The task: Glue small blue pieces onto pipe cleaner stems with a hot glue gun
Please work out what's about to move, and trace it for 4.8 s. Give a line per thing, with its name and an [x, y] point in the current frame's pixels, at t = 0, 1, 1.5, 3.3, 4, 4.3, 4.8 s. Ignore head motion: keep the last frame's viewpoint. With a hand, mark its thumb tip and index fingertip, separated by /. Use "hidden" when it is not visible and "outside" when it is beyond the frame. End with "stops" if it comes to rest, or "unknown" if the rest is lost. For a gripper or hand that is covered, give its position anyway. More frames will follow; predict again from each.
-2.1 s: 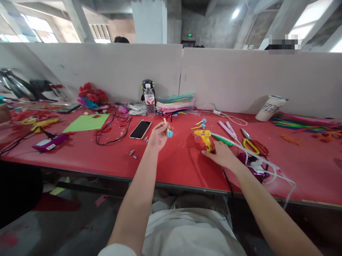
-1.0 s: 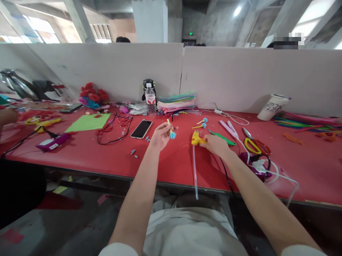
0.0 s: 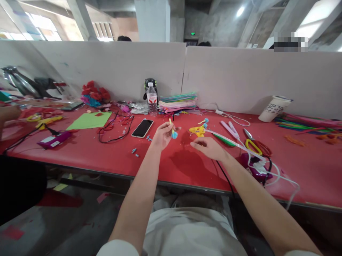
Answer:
yellow pipe cleaner stem with blue flower head: [174, 132] [173, 130] [164, 125] [166, 119] [177, 138] stops
left hand: [173, 126]/[172, 129] [172, 125]/[170, 126] [163, 121]/[161, 123] [166, 117]/[166, 118] [179, 134]/[178, 133] [180, 134]/[179, 135] [178, 135]/[178, 138]
right hand: [192, 144]/[195, 149] [187, 132]/[189, 140] [177, 151]/[180, 154] [161, 143]/[159, 144] [183, 132]/[182, 132] [181, 132]/[180, 133] [180, 133]/[179, 135]

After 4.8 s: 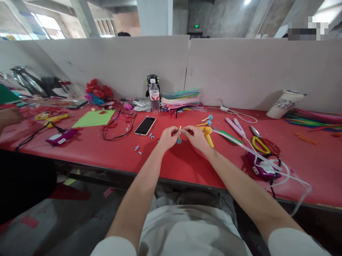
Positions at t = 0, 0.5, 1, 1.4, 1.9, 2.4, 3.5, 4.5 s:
yellow pipe cleaner stem with blue flower head: [180, 137] [181, 136] [176, 132] [177, 133] [176, 133] [175, 131] [177, 132] [177, 132]
small blue piece: [181, 130] [182, 129] [183, 133] [179, 133] [178, 135] [179, 133] [179, 136] [179, 137]
left hand: [181, 132]/[181, 135] [181, 131]/[182, 133] [178, 127]/[177, 130] [178, 127]/[177, 130] [177, 127]/[176, 130] [176, 125]/[174, 127] [179, 127]/[177, 129] [178, 127]/[178, 129]

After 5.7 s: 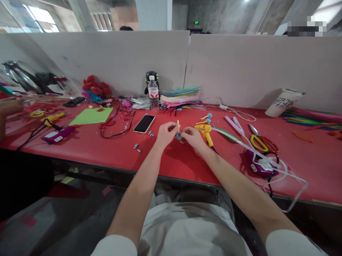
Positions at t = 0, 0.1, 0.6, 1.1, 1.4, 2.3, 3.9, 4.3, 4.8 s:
yellow hot glue gun: [205, 131] [205, 131] [205, 131] [204, 130] [199, 129] [195, 135] [206, 129] [209, 130] [209, 130]
yellow pipe cleaner stem with blue flower head: [178, 132] [179, 132] [175, 129] [176, 130] [175, 129] [176, 130] [175, 127] [179, 125] [189, 116]
small blue piece: [150, 133] [150, 133] [150, 133] [150, 133] [150, 133] [150, 133] [150, 133] [150, 133] [161, 131]
left hand: [180, 126]/[179, 129] [180, 126]/[179, 129] [175, 124]/[175, 125] [175, 126]/[176, 125] [175, 126]/[175, 125] [176, 127]/[176, 125] [174, 123]/[174, 121] [179, 121]/[180, 119] [188, 111]/[190, 110]
right hand: [180, 134]/[183, 133] [180, 133]/[183, 133] [187, 143]/[195, 147] [200, 137]/[207, 138] [194, 135]/[195, 135] [190, 139]/[194, 144] [201, 133]/[204, 131] [205, 143]/[212, 147] unknown

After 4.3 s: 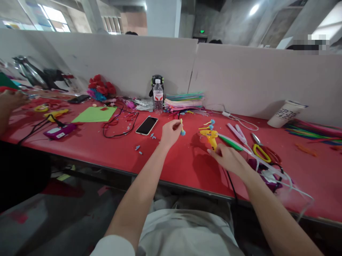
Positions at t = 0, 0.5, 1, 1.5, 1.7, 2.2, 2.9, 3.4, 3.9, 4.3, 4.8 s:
yellow pipe cleaner stem with blue flower head: [182, 129] [193, 122] [179, 119] [179, 133] [184, 139] [185, 141] [184, 142] [181, 136] [181, 137] [180, 137] [183, 133]
small blue piece: [152, 135] [164, 134] [176, 134] [188, 133] [186, 133] [187, 134] [188, 134] [186, 137] [184, 139] [183, 140] [185, 137]
left hand: [183, 125]/[184, 124] [193, 116]/[195, 115] [180, 114]/[180, 112] [181, 127]/[180, 128] [187, 134]/[186, 134] [188, 135]/[187, 137] [188, 135]/[187, 138] [183, 129]/[182, 132] [182, 129]/[182, 133] [182, 129]/[181, 133] [182, 126]/[181, 127]

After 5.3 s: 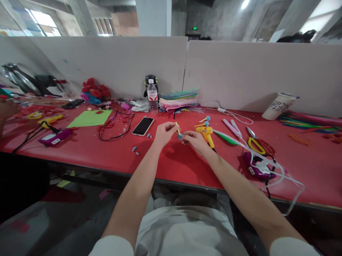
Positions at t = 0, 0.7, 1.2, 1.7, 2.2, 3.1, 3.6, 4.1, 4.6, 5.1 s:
yellow hot glue gun: [206, 132] [206, 132] [206, 132] [198, 132] [193, 138] [192, 138] [193, 138] [198, 135] [200, 135] [203, 132]
yellow pipe cleaner stem with blue flower head: [179, 133] [180, 134] [175, 131] [173, 132] [173, 133] [173, 132] [173, 132] [173, 131] [176, 132] [187, 120]
small blue piece: [151, 137] [151, 137] [151, 137] [151, 137] [151, 137] [151, 137] [151, 137] [151, 137] [151, 137] [162, 135]
left hand: [179, 127]/[179, 127] [180, 128]/[180, 128] [174, 124]/[173, 125] [173, 126]/[170, 122] [173, 126]/[171, 123] [172, 126]/[170, 123] [172, 126]/[170, 123] [171, 124]/[169, 122] [174, 125]/[172, 122] [182, 112]/[180, 108]
right hand: [182, 137]/[181, 137] [184, 138]/[182, 138] [197, 150]/[208, 157] [193, 138]/[194, 137] [187, 142]/[187, 144] [187, 142]/[189, 145] [187, 142]/[189, 145] [193, 139]/[193, 137] [201, 147]/[211, 151] unknown

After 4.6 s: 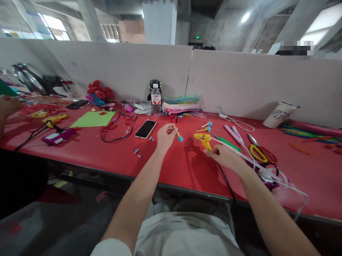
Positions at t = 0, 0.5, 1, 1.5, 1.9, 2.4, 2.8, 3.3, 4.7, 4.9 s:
yellow pipe cleaner stem with blue flower head: [179, 136] [191, 125] [183, 125] [186, 145] [187, 147] [184, 147] [182, 148] [183, 145] [181, 142] [181, 142]
small blue piece: [153, 139] [164, 138] [176, 136] [188, 135] [188, 136] [187, 136] [185, 137] [188, 137] [184, 144] hidden
left hand: [177, 129]/[176, 126] [187, 116]/[184, 113] [180, 117]/[177, 114] [188, 136]/[186, 135] [190, 139]/[188, 139] [188, 138]/[187, 140] [183, 139]/[185, 140] [185, 134]/[184, 136] [180, 131]/[178, 134] [180, 131]/[178, 133]

